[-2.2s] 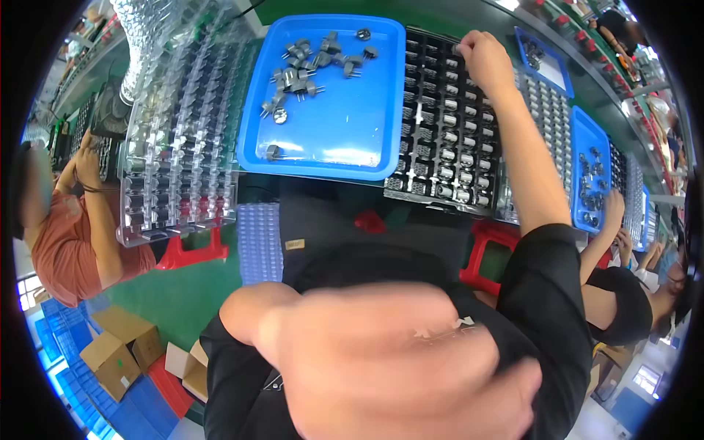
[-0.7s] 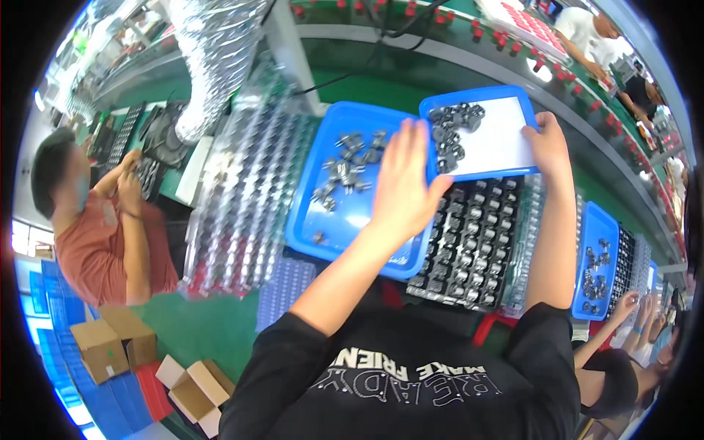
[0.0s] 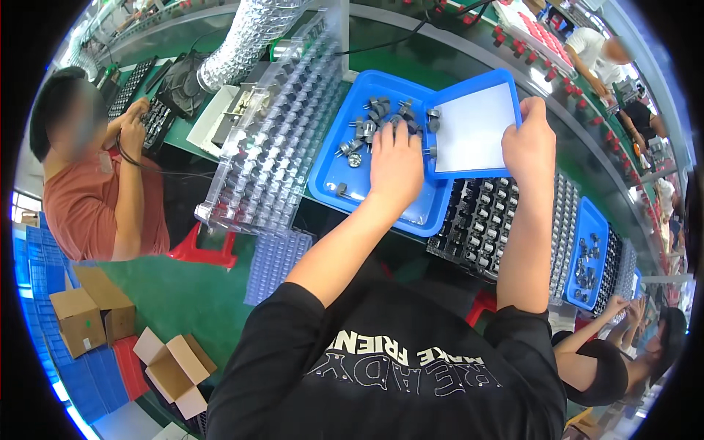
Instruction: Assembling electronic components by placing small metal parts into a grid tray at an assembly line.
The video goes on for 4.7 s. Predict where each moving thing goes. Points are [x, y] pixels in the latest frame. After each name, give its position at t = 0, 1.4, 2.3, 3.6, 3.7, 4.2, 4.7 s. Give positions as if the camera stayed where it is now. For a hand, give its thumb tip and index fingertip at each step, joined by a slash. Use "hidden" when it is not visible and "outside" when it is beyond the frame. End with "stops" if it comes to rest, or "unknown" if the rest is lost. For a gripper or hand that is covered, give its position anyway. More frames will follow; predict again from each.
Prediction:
small blue tray with white liner: [473, 125] [504, 54] [510, 40] hidden hidden hidden hidden
grey two-pin plug cap: hidden hidden hidden [453, 201] [457, 211] [454, 218] [439, 232]
small silver metal part: hidden hidden hidden hidden [532, 264] [461, 218] [445, 233]
left hand: [421, 155]/[425, 133] [420, 192]/[424, 170] [386, 182]/[394, 170] [449, 202]/[454, 186] [451, 204]/[461, 197] [452, 210]/[455, 206] [439, 227]/[438, 220]
right hand: [519, 128]/[524, 111] [509, 69]/[512, 65] [531, 108]/[535, 90] [542, 280]/[543, 275] [536, 267]/[538, 260] [451, 232]/[468, 214] [446, 243]/[455, 225]

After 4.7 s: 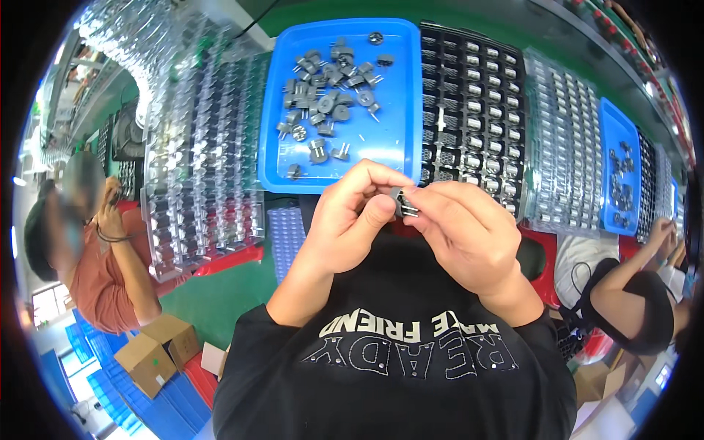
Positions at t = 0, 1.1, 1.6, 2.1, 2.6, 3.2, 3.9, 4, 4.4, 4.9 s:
grey two-pin plug cap: [403, 203] [460, 199] hidden hidden hidden hidden hidden hidden hidden hidden
grey two-pin plug cap: hidden hidden [332, 152] [346, 141] [426, 186] [416, 191] hidden hidden hidden hidden
small silver metal part: hidden hidden hidden hidden [439, 185] [423, 191] hidden hidden hidden hidden
left hand: [395, 201]/[405, 182] [355, 192]/[353, 172] [332, 161]/[331, 144] [360, 150]/[352, 121] [419, 193]/[428, 154] [413, 203]/[415, 169] [320, 159]/[312, 135] [319, 166]/[310, 142] [302, 159]/[300, 143] [344, 157]/[345, 132]
right hand: [419, 213]/[416, 192] [462, 207]/[463, 195] [562, 203]/[568, 198] [572, 198]/[573, 189] [441, 196]/[452, 171] [420, 207]/[431, 184] [456, 165]/[459, 165] [453, 167]/[456, 167] [473, 191]/[476, 182] [573, 164]/[585, 164]

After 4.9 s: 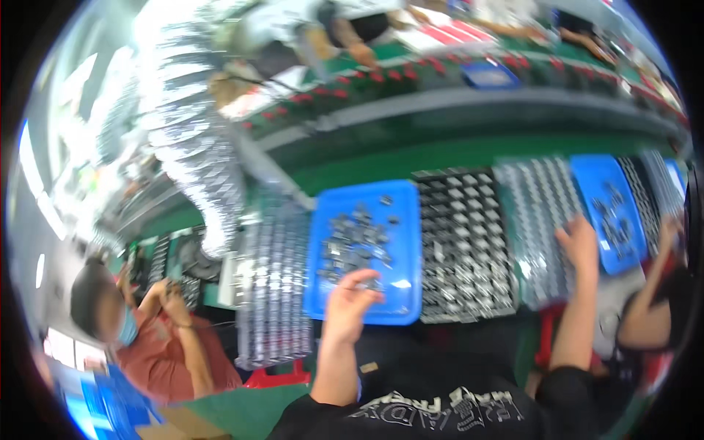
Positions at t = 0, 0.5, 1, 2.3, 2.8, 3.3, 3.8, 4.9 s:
grey two-pin plug cap: [364, 286] [366, 276] [378, 274] [419, 293] hidden hidden hidden hidden
grey two-pin plug cap: hidden hidden hidden hidden hidden [383, 266] [360, 281] [414, 292]
small silver metal part: hidden hidden [456, 266] [422, 292] hidden hidden hidden hidden
small silver metal part: hidden hidden hidden hidden hidden hidden [549, 223] [417, 290]
left hand: [371, 291]/[370, 273] [361, 281]/[362, 263] [369, 280]/[379, 255] [404, 297]/[397, 273] [383, 269]/[384, 256] [382, 273]/[387, 260] [362, 286]/[361, 272] [418, 304]/[412, 277]
right hand: [560, 234]/[571, 227] [567, 236]/[567, 231] [462, 266]/[461, 250] [434, 293]/[436, 287] [456, 275]/[455, 273] [550, 224]/[559, 217] [550, 229]/[550, 223] [426, 297]/[429, 288]

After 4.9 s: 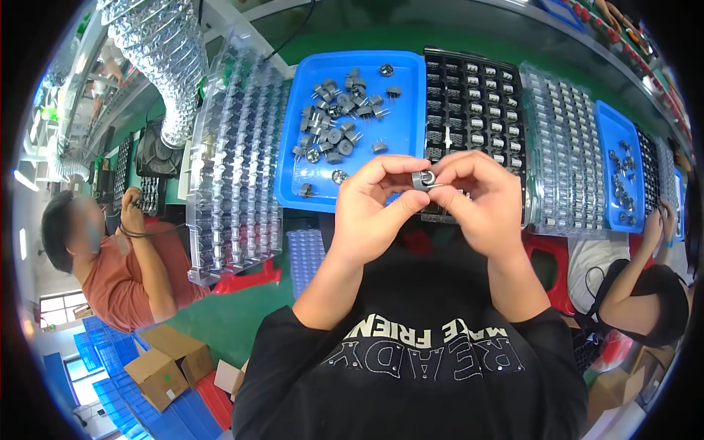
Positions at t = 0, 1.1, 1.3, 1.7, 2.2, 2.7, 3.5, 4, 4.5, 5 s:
grey two-pin plug cap: [340, 176] [320, 179] [323, 176] [343, 161] [445, 165] [450, 181] [441, 175] hidden hidden hidden
grey two-pin plug cap: hidden hidden hidden hidden hidden [382, 146] [382, 146] [383, 153] [381, 153] [411, 172]
small silver metal part: hidden hidden hidden [565, 140] [493, 181] [457, 189] hidden hidden hidden hidden
left hand: [426, 198]/[422, 160] [317, 188]/[317, 172] [321, 183]/[318, 170] [343, 168]/[348, 152] [433, 166]/[441, 140] [433, 193]/[433, 161] [422, 187]/[414, 159] [381, 164]/[382, 147] [382, 163]/[383, 136] [413, 183]/[416, 150]
right hand: [437, 190]/[443, 179] [568, 152]/[578, 153] [572, 152]/[575, 149] [563, 143]/[566, 140] [494, 193]/[500, 172] [447, 210]/[467, 180] [458, 180]/[464, 176] [462, 138]/[461, 134] [574, 138]/[578, 138] [531, 152]/[529, 139]

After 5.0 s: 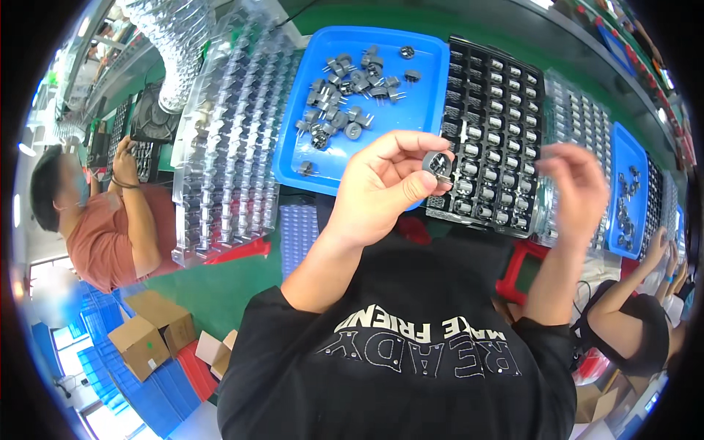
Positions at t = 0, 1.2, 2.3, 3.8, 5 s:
grey two-pin plug cap: [437, 166] [488, 120] hidden hidden hidden
grey two-pin plug cap: hidden [373, 121] [410, 119] [444, 172] hidden
left hand: [433, 177]/[439, 140] [371, 137]/[369, 113] [410, 127]/[415, 98] [445, 189]/[449, 154] [381, 96]/[378, 82]
right hand: [553, 162]/[552, 149] [492, 125]/[494, 123] [590, 139]/[591, 133] [452, 186]/[463, 177] [590, 137]/[593, 137]

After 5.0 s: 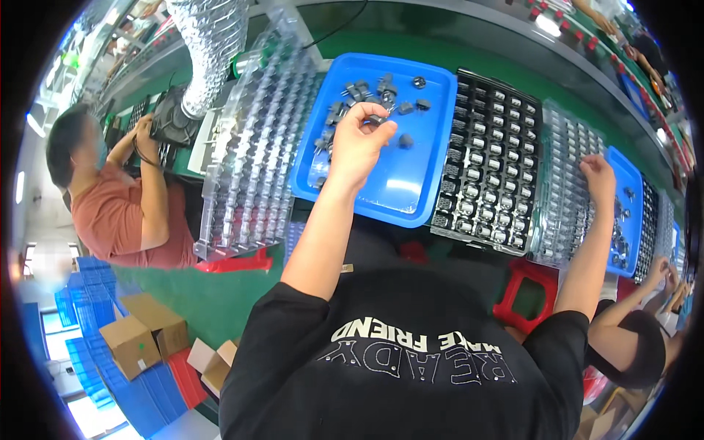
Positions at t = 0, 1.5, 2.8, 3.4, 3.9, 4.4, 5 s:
grey two-pin plug cap: [375, 121] [436, 194] hidden hidden hidden hidden hidden
grey two-pin plug cap: hidden hidden [382, 146] [415, 167] [435, 188] [445, 203] [441, 187]
small silver metal part: hidden hidden hidden hidden [489, 194] [453, 204] [445, 183]
left hand: [391, 123]/[389, 110] [432, 208]/[442, 171] [381, 135]/[393, 132] [403, 167]/[418, 147] [421, 188]/[430, 149] [440, 217]/[436, 159] [437, 203]/[431, 168]
right hand: [582, 161]/[585, 161] [442, 209]/[450, 187] [561, 157]/[570, 157] [576, 153]/[578, 151] [489, 206]/[498, 181] [446, 219]/[462, 196] [446, 200]/[452, 189]

